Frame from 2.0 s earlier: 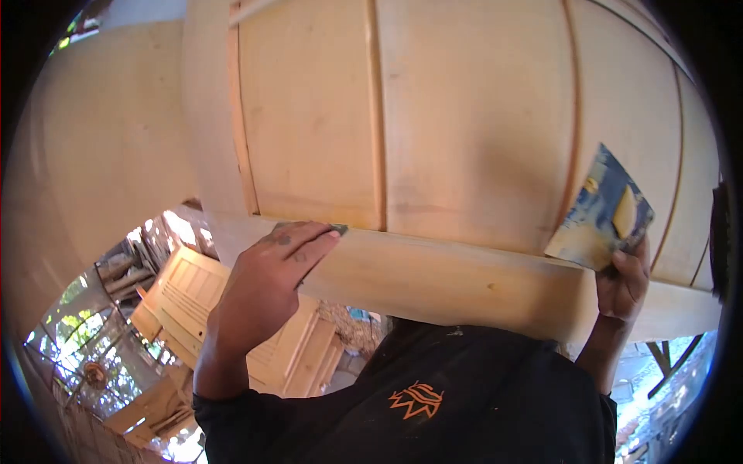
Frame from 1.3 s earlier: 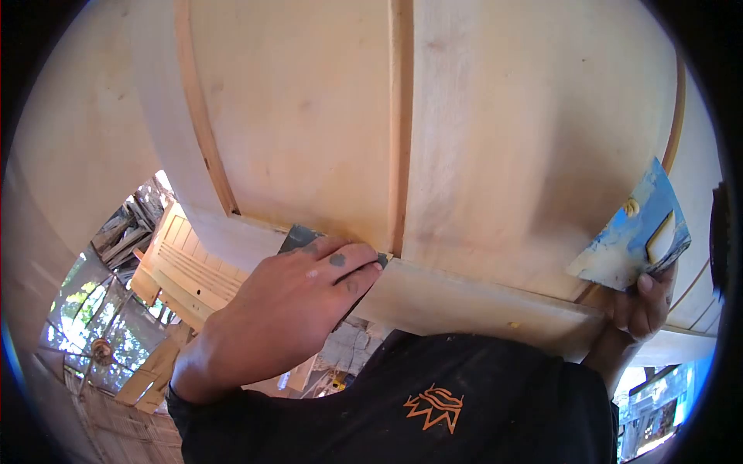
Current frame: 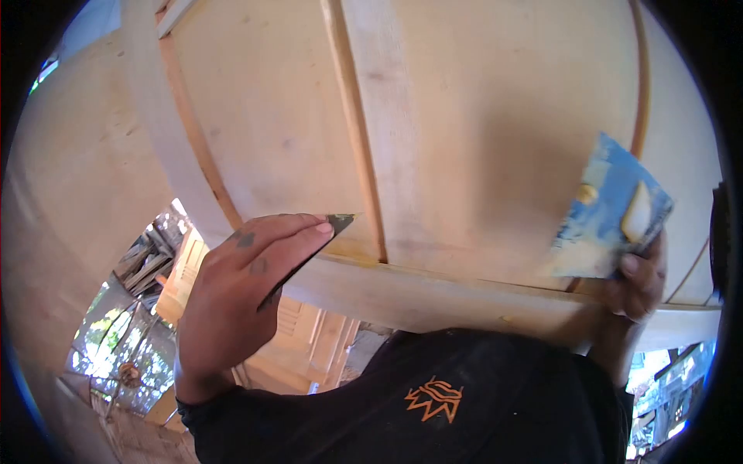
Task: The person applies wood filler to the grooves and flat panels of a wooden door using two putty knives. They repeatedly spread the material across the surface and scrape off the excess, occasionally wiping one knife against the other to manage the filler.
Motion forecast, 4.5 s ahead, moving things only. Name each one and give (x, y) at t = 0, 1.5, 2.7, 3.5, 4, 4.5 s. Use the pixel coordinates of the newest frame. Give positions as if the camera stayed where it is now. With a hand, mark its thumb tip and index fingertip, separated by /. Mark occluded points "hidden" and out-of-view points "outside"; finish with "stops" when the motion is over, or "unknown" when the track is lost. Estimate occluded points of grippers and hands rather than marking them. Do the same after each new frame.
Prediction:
small dark putty knife blade: (319, 241) (428, 317) (297, 276) (312, 271) (312, 295) (349, 249)
wide blue putty knife blade with yellow filler: (609, 211) (567, 290) (557, 219) (561, 227) (558, 227) (557, 220)
left hand: (296, 274)/(335, 241) (418, 365)/(488, 336) (302, 310)/(316, 290) (305, 298)/(339, 277) (302, 294)/(337, 285) (327, 249)/(359, 248)
right hand: (627, 254)/(621, 189) (585, 344)/(598, 266) (578, 277)/(582, 206) (587, 267)/(598, 213) (585, 271)/(591, 210) (585, 274)/(587, 209)

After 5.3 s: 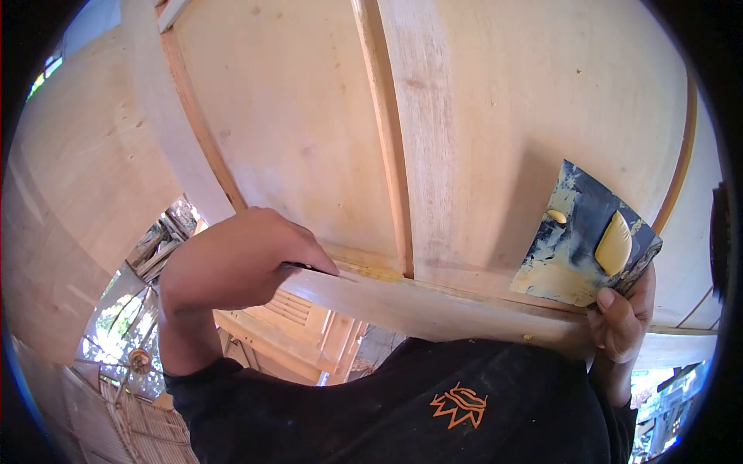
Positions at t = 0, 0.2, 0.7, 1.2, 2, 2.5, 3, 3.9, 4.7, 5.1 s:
small dark putty knife blade: (308, 268) (331, 262) (321, 279) (326, 281) (313, 251) (291, 276) (300, 270) (366, 273) (391, 286) (351, 386)
wide blue putty knife blade with yellow filler: (584, 238) (583, 239) (587, 233) (593, 242) (584, 238) (585, 236) (589, 253) (628, 317) (637, 331) (627, 329)
left hand: (297, 267)/(331, 265) (296, 280)/(332, 264) (327, 314)/(354, 285) (317, 307)/(356, 285) (295, 296)/(324, 260) (286, 290)/(303, 263) (301, 280)/(300, 239) (374, 280)/(365, 240) (396, 290)/(385, 245) (342, 424)/(311, 366)
right hand: (605, 295)/(616, 230) (607, 296)/(615, 231) (607, 295)/(617, 230) (612, 291)/(625, 232) (607, 297)/(615, 227) (605, 289)/(612, 214) (606, 304)/(613, 225) (631, 363)/(647, 299) (636, 372)/(656, 313) (626, 365)/(646, 305)

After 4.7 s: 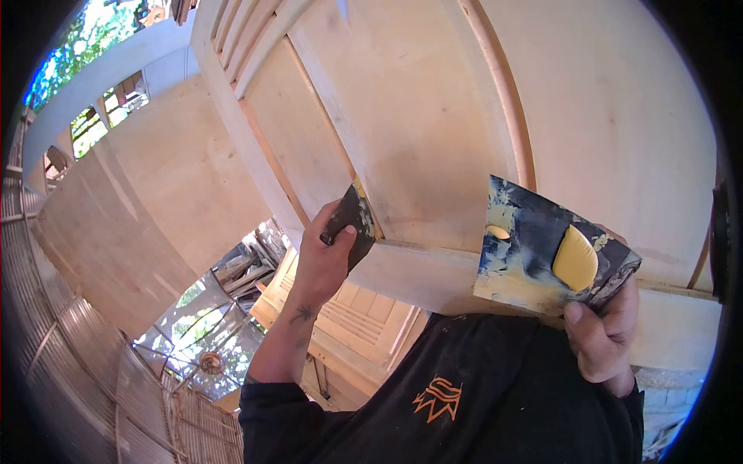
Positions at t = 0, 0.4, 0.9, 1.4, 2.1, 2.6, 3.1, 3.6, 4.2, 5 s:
small dark putty knife blade: (352, 227) (298, 249) (433, 401) (426, 409) (334, 325) (382, 248) (387, 349) (351, 305) (271, 220) (276, 221)
wide blue putty knife blade with yellow filler: (550, 249) (530, 246) (499, 344) (488, 374) (495, 394) (436, 422) (458, 381) (553, 330) (593, 246) (542, 211)
left hand: (351, 227)/(350, 205) (287, 265)/(284, 236) (426, 398)/(430, 434) (439, 405)/(430, 436) (355, 350)/(312, 302) (406, 281)/(371, 258) (388, 342)/(371, 360) (369, 315)/(351, 311) (270, 228)/(264, 219) (274, 236)/(272, 222)
right hand: (576, 311)/(579, 229) (553, 296)/(556, 220) (530, 390)/(540, 303) (510, 412)/(530, 349) (511, 429)/(540, 369) (476, 450)/(485, 408) (491, 417)/(508, 355) (564, 390)/(604, 305) (593, 296)/(610, 220) (549, 203)/(550, 123)

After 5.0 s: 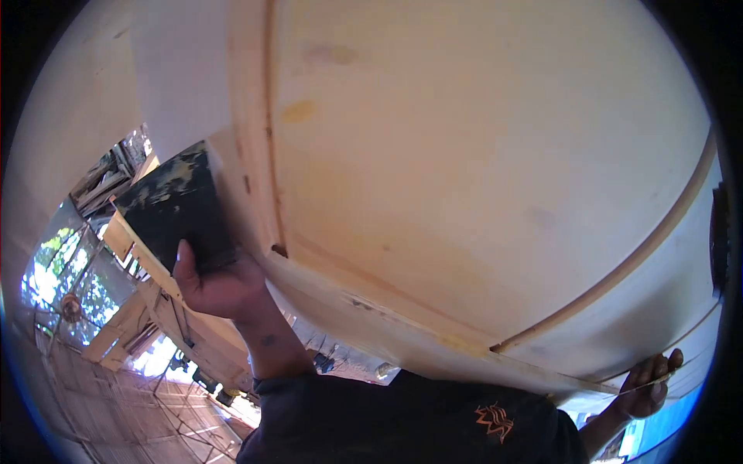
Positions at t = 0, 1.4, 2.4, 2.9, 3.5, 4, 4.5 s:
small dark putty knife blade: (178, 211) (171, 206) (167, 206) (162, 198) (527, 412) (548, 409) (551, 402)
wide blue putty knife blade with yellow filler: (639, 384) (642, 379) (653, 371) (649, 369) (631, 398) stops
left hand: (176, 257)/(167, 214) (171, 249)/(158, 208) (164, 240)/(155, 202) (152, 232)/(147, 197) (487, 445)/(517, 418) (525, 427)/(538, 412) (529, 413)/(541, 396)
right hand: (648, 392)/(675, 349) (651, 391)/(677, 347) (652, 395)/(680, 333) (652, 398)/(670, 343) (617, 440)/(653, 390) (616, 435)/(648, 386) unknown

